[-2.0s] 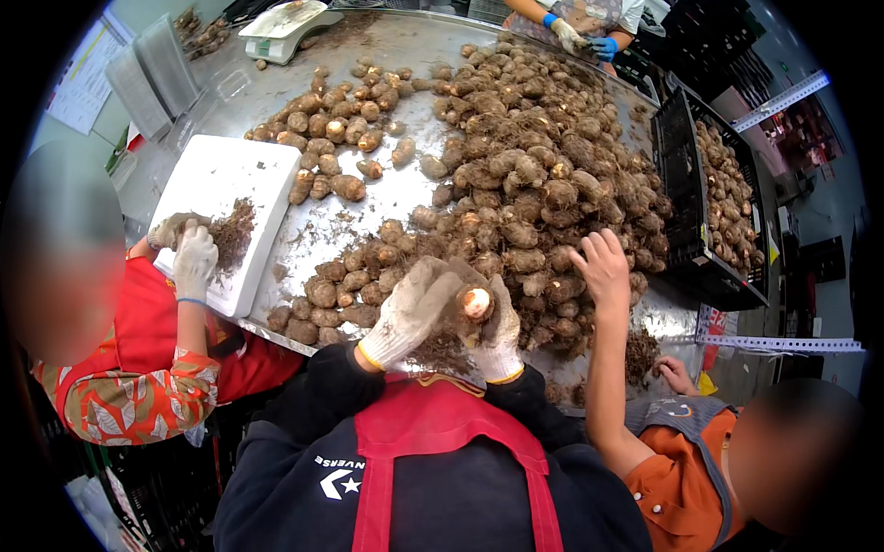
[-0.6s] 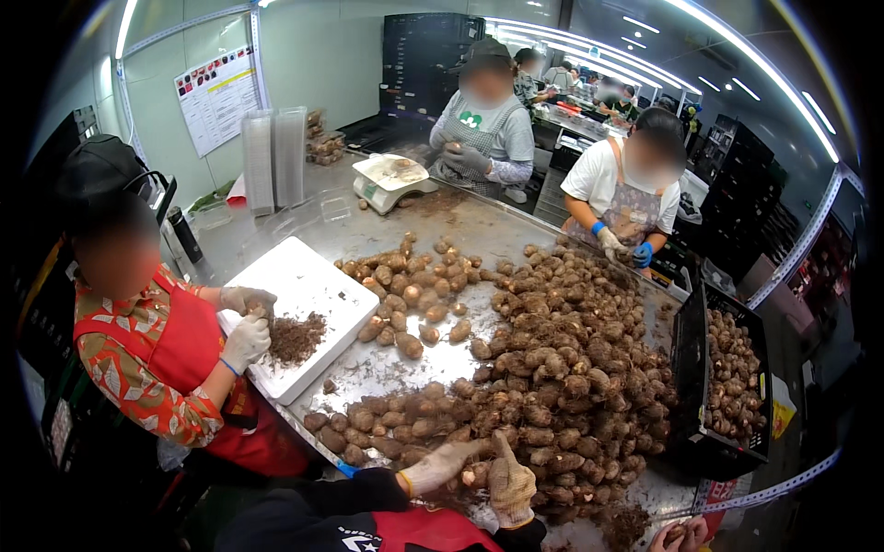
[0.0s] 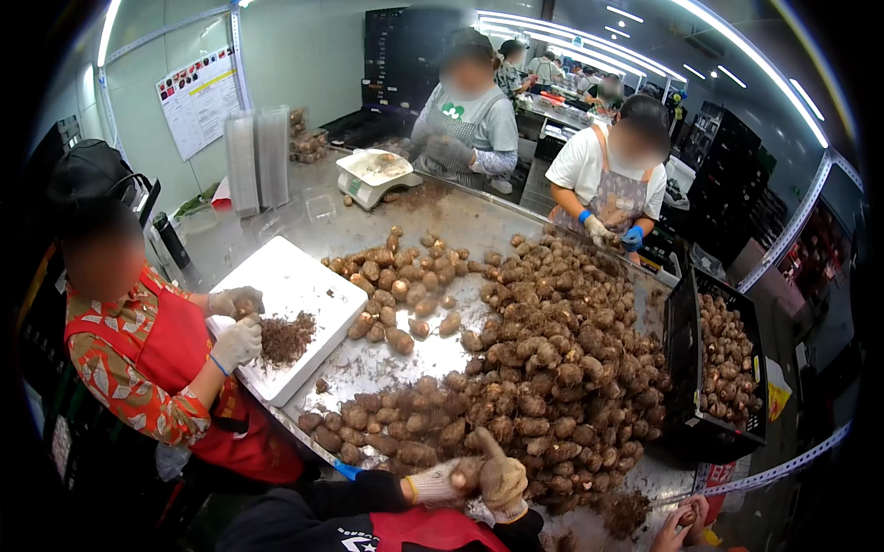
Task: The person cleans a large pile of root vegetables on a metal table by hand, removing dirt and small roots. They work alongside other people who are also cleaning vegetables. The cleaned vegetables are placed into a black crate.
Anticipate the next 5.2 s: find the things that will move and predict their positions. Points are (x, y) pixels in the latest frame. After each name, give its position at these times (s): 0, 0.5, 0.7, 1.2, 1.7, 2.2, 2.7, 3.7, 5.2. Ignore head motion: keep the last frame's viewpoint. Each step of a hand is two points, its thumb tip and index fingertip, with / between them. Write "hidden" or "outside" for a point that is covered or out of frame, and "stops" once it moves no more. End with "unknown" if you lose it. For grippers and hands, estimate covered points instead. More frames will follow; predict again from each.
brown taro root with pale tip: (467, 475) (484, 455) (478, 448) (475, 446) (466, 439) (405, 445) (326, 479) (328, 485) (389, 426)
left hand: (474, 481)/(480, 477) (476, 445)/(491, 451) (470, 422)/(491, 444) (472, 422)/(485, 449) (456, 415)/(486, 449) (388, 424)/(419, 433) (315, 466)/(323, 474) (313, 469)/(327, 475) (385, 404)/(400, 414)
right hand: (484, 456)/(488, 430) (504, 440)/(505, 422) (513, 432)/(512, 418) (490, 439)/(488, 423) (514, 437)/(493, 431) (476, 441)/(459, 439) (465, 447)/(451, 448) (471, 451)/(457, 453) (467, 464)/(453, 464)

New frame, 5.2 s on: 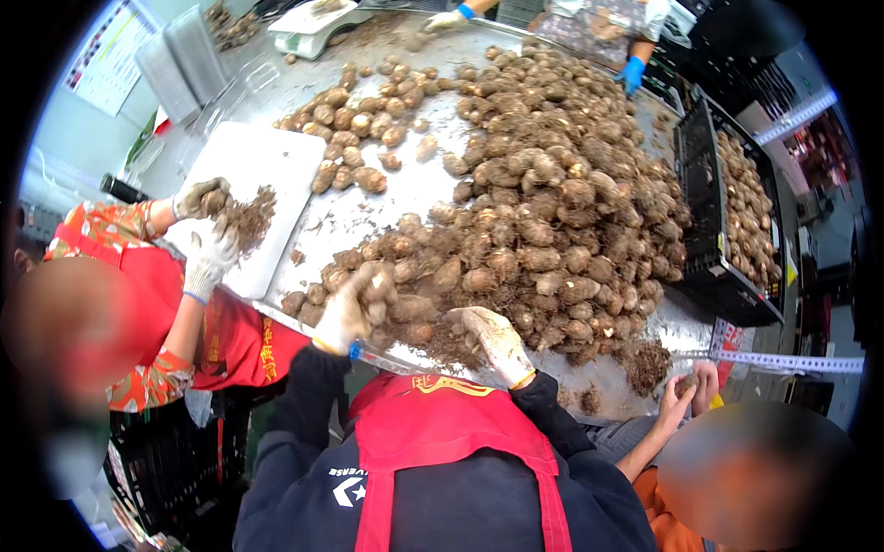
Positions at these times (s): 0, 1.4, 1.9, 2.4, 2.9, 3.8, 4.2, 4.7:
hairy brown taro root: hidden (607, 272) (588, 269) (574, 270) (495, 303) (487, 319) (482, 305) (559, 280)
left hand: (365, 263)/(385, 268) (468, 301)/(471, 284) (451, 320)/(452, 304) (457, 321)/(458, 301) (497, 326)/(497, 275) (486, 338)/(486, 294) (482, 315)/(489, 294) (432, 279)/(433, 265)
right hand: (469, 316)/(454, 316) (625, 275)/(609, 273) (571, 269)/(589, 246) (582, 280)/(597, 247) (516, 306)/(494, 290) (497, 306)/(495, 297) (500, 298)/(499, 300) (580, 276)/(584, 271)

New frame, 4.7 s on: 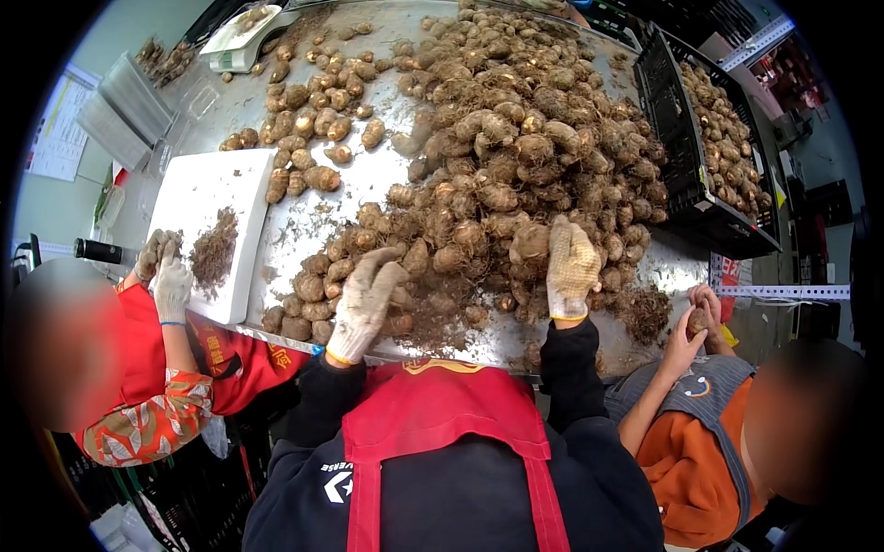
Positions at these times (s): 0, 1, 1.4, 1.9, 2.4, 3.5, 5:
bunch of cleaned taro roots: (307, 121) (307, 121) (307, 121) (305, 101) (309, 112) (292, 86) (288, 80)
bunch of dirty taro roots: hidden (496, 232) (505, 220) (479, 235) stops
left hand: (396, 268)/(397, 253) (492, 266)/(513, 233) (486, 257)/(509, 230) (375, 174)/(383, 147) (364, 139)/(370, 128) (347, 195)/(347, 160) (334, 99)/(322, 78)
right hand: (554, 235)/(558, 228) (508, 260)/(547, 220) (505, 260)/(533, 221) (511, 264)/(536, 224) (529, 276)/(547, 238) stops

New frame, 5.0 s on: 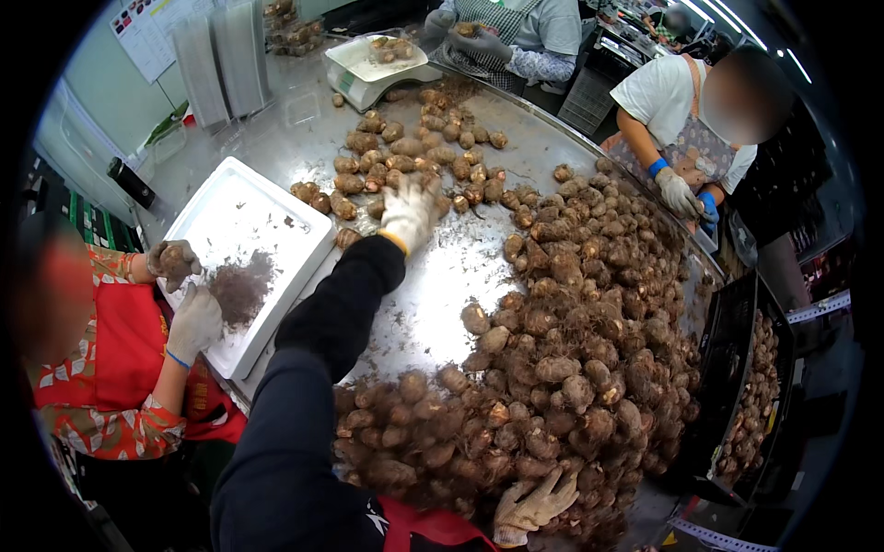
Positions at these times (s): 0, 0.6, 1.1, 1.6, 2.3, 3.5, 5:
bunch of cleaned taro roots: (403, 168) (403, 178) (403, 178) (403, 178) (403, 178) (424, 170) (465, 292)
bunch of dirty taro roots: (504, 435) (507, 419) (499, 379) (483, 366) (450, 376) (468, 358) (468, 358)
left hand: (437, 214)/(437, 180) (485, 481)/(515, 460) (464, 451)/(488, 407) (456, 433)/(474, 390) (405, 429)/(415, 398) (489, 244)/(483, 223) (464, 444)/(458, 410)
right hand: (528, 485)/(556, 468) (509, 472)/(560, 455) (483, 435)/(525, 409) (477, 424)/(506, 399) (444, 455)/(482, 430) (436, 466)/(473, 440) (464, 488)/(473, 487)

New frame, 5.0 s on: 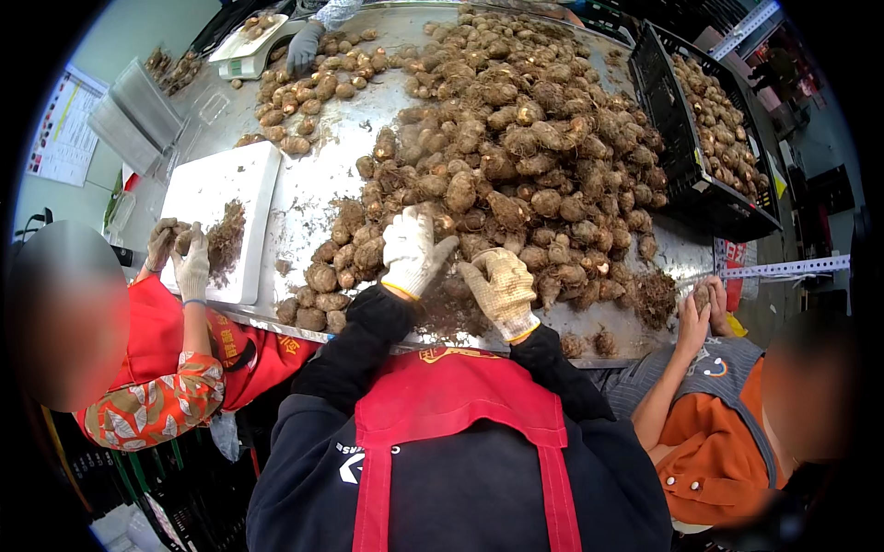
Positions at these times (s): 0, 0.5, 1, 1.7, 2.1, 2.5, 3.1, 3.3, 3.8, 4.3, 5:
taro root with pinkish-white tip: (474, 251) (461, 248) (447, 256) (470, 261) (458, 251) (459, 250) (445, 273) (434, 260) (450, 258) (453, 260) (445, 245)
left hand: (452, 239)/(429, 210) (464, 264)/(458, 229) (455, 253)/(446, 243) (468, 238)/(470, 241) (459, 242)/(454, 230) (447, 249)/(449, 232) (426, 242)/(443, 246) (424, 240)/(432, 240) (451, 258)/(446, 238) (448, 255)/(444, 241) (424, 241)/(432, 231)
right hand: (468, 267)/(477, 264) (457, 258)/(481, 216) (458, 258)/(455, 232) (470, 245)/(450, 236) (485, 249)/(485, 225) (485, 257)/(490, 247) (492, 265)/(499, 260) (498, 263)/(504, 255) (480, 260)/(483, 250) (493, 256)/(496, 231) (470, 284)/(468, 270)

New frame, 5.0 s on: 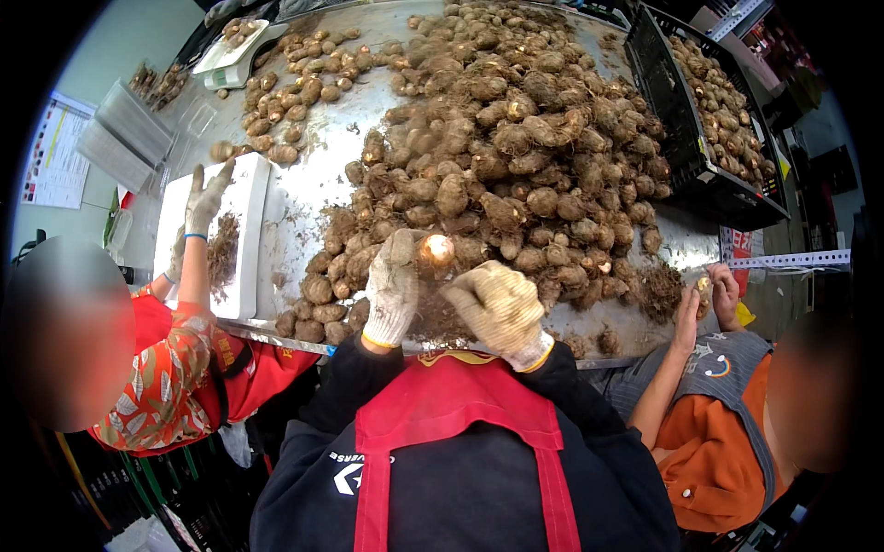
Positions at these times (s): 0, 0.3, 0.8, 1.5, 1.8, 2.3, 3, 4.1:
taro root with pinkish-white tip: (435, 254) (442, 267) (443, 267) (440, 266) (398, 249) (444, 271) (451, 267) (453, 278)
left hand: (412, 252)/(421, 240) (418, 241)/(444, 254) (411, 236)/(440, 249) (417, 237)/(444, 251) (374, 232)/(407, 236) (417, 246)/(451, 260) (417, 252)/(454, 259) (432, 249)/(460, 264)
right hand: (462, 294)/(459, 280) (473, 260)/(470, 243) (465, 278)/(470, 261) (449, 280)/(441, 258) (448, 303)/(453, 281) (434, 274)/(442, 231) (441, 292)/(455, 247) (458, 275)/(452, 247)

